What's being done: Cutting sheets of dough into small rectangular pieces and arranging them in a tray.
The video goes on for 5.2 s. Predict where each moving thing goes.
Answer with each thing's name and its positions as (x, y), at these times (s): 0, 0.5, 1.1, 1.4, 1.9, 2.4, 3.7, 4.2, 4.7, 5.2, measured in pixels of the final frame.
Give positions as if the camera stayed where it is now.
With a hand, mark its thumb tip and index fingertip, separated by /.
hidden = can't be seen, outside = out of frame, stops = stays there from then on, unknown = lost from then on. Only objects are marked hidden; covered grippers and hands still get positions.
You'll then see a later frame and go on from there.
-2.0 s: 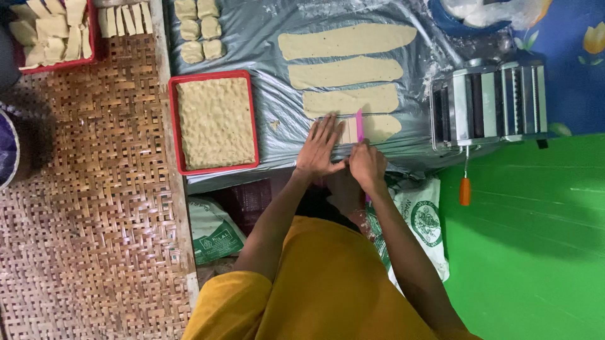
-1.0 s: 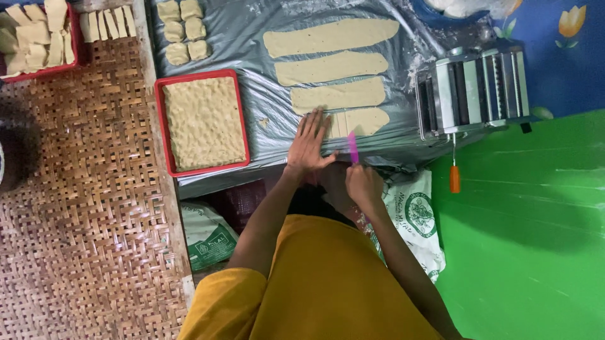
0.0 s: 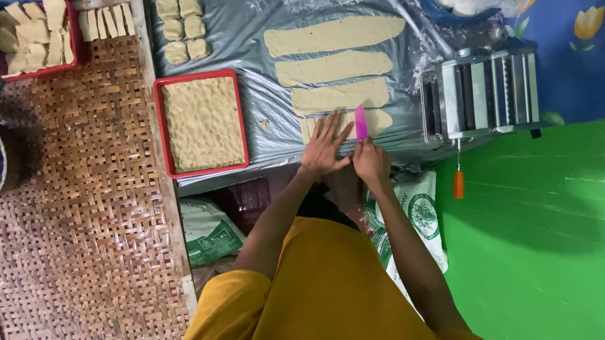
pink-purple plastic spatula: (363, 138) (361, 136) (361, 149) (364, 163) (373, 144) (367, 136) (363, 138) (366, 153) (376, 153) (372, 136)
left hand: (354, 157)/(355, 122) (353, 162)/(354, 122) (352, 160)/(354, 123) (354, 157)/(354, 123) (356, 159)/(360, 123) (356, 159)/(359, 121) (354, 161)/(354, 121) (356, 159)/(354, 121) (359, 159)/(367, 125) (360, 161)/(367, 122)
right hand: (359, 142)/(364, 146) (357, 142)/(363, 146) (353, 157)/(358, 167) (356, 171)/(361, 180) (371, 150)/(377, 150) (363, 142)/(368, 147) (360, 142)/(363, 150) (360, 160)/(365, 167) (374, 157)/(376, 161) (369, 140)/(372, 143)

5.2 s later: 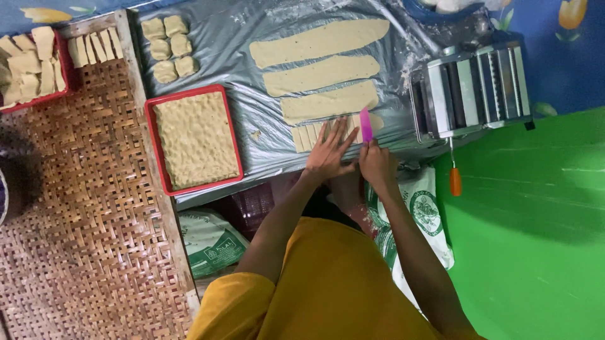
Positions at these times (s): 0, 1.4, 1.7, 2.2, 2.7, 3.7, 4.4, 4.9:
pink-purple plastic spatula: (368, 140) (367, 143) (368, 159) (376, 147) (375, 139) (376, 154) (390, 215) (397, 217)
rounded dough end scrap: hidden hidden hidden hidden hidden (379, 123) (373, 109) (370, 101)
left hand: (356, 165)/(361, 127) (355, 165)/(358, 126) (356, 163)/(357, 126) (356, 164)/(357, 127) (357, 164)/(356, 126) (356, 164)/(354, 126) (383, 123)/(393, 110) (378, 118)/(381, 113)
right hand: (364, 144)/(369, 147) (359, 150)/(368, 156) (365, 166)/(372, 166) (370, 152)/(377, 155) (372, 143)/(377, 147) (372, 160)/(379, 163) (384, 224)/(387, 215) (399, 213)/(395, 221)

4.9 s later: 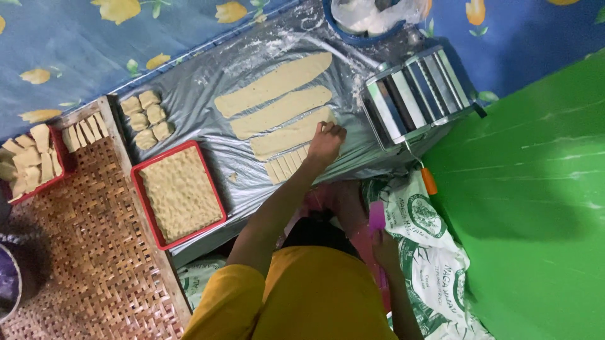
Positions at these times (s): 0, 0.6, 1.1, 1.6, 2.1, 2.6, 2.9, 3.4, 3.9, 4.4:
pink-purple plastic spatula: (377, 232) (366, 222) (308, 241) (251, 206) (194, 220) (173, 241) (173, 258) (149, 263) (129, 263) (132, 264)
rounded dough end scrap: (326, 127) (299, 132) (219, 229) (178, 242) hidden hidden hidden hidden hidden hidden
small dough scrap: (233, 177) (233, 177) (233, 177) (233, 177) (231, 182) (229, 188) (228, 191) (211, 210) hidden hidden
left hand: (339, 142)/(341, 136) (290, 131)/(296, 130) (226, 222)/(224, 224) (182, 238)/(178, 232) (190, 249)/(193, 263) (192, 256)/(197, 267) (195, 269)/(205, 281) (174, 271)/(186, 278) (153, 278)/(162, 286) (153, 282)/(160, 293)
right hand: (378, 228)/(376, 237) (360, 221)/(363, 222) (299, 237)/(312, 249) (247, 209)/(252, 208) (204, 195)/(210, 205) (215, 198)/(214, 197) (216, 197)/(210, 196) (198, 220)/(190, 213) (192, 241)/(200, 238) (224, 232)/(213, 228)

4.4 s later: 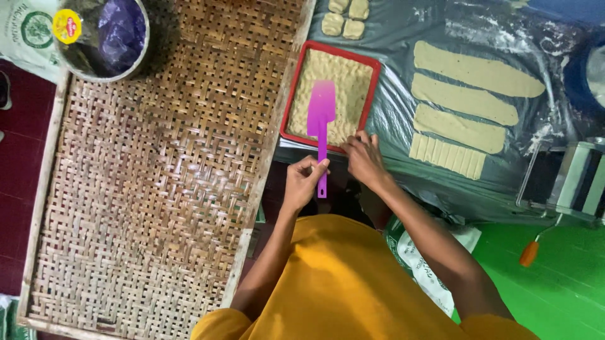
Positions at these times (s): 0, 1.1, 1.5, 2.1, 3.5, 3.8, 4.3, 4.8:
pink-purple plastic spatula: (322, 133) (338, 127) (375, 147) (396, 164) (384, 174) (378, 174) (384, 173) (384, 173)
left hand: (329, 161)/(327, 174) (341, 157)/(337, 170) (369, 178)/(360, 184) (348, 144)/(350, 134) (360, 157)/(354, 134) (360, 163)/(351, 134) (342, 145)/(341, 135) (344, 137)/(345, 131)
right hand: (349, 159)/(342, 149) (341, 160)/(336, 154) (364, 158)/(362, 155) (391, 168)/(387, 168) (380, 182)/(374, 181) stops

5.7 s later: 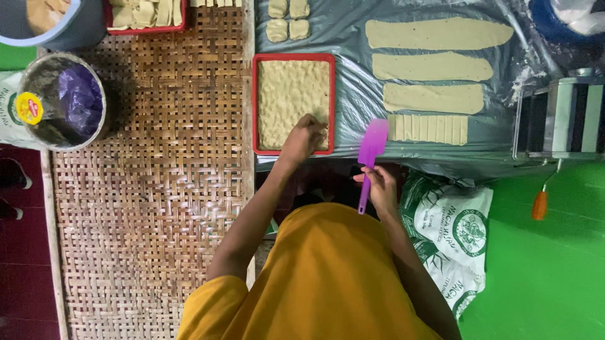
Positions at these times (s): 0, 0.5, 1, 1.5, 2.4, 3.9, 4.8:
pink-purple plastic spatula: (370, 161) (370, 162) (366, 160) (382, 150) (390, 122) (391, 145) (425, 145)
rounded dough end scrap: hidden hidden (316, 120) (309, 117) (298, 112) stops
thin dough trimming: hidden hidden hidden hidden hidden (382, 95) (379, 111)
left hand: (323, 140)/(327, 130) (322, 127)/(320, 124) (326, 125)/(319, 114) (311, 121)/(311, 114) (371, 110)/(374, 104) (380, 111)/(381, 99) (381, 119)/(381, 112)
right hand: (367, 171)/(361, 169) (366, 170)/(360, 170) (363, 168)/(357, 168) (381, 160)/(375, 160) (391, 128)/(391, 125) (386, 155)/(389, 153) (426, 151)/(421, 142)

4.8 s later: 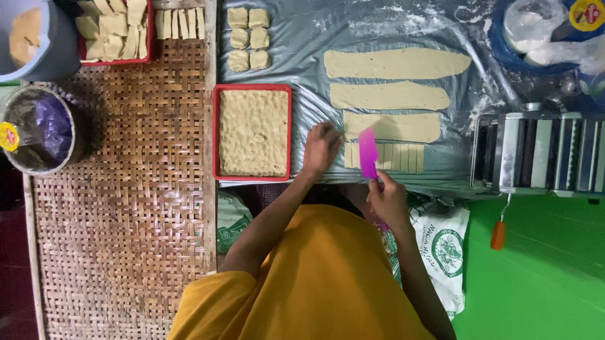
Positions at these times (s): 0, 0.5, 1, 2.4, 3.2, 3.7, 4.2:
pink-purple plastic spatula: (372, 176) (376, 174) (375, 174) (368, 167) (354, 171) (334, 190) (343, 173)
thin dough trimming: (338, 135) hidden hidden hidden hidden (303, 185) (271, 163)
left hand: (341, 143)/(340, 136) (323, 116)/(320, 113) (325, 137)/(325, 133) (325, 155)/(322, 151) (320, 181)/(318, 173) (308, 186)/(307, 184) (280, 153)/(280, 150)
right hand: (371, 182)/(369, 173) (376, 180)/(373, 171) (377, 180)/(374, 171) (373, 174)/(367, 165) (358, 180)/(354, 168) (336, 198)/(336, 187) (347, 182)/(346, 170)

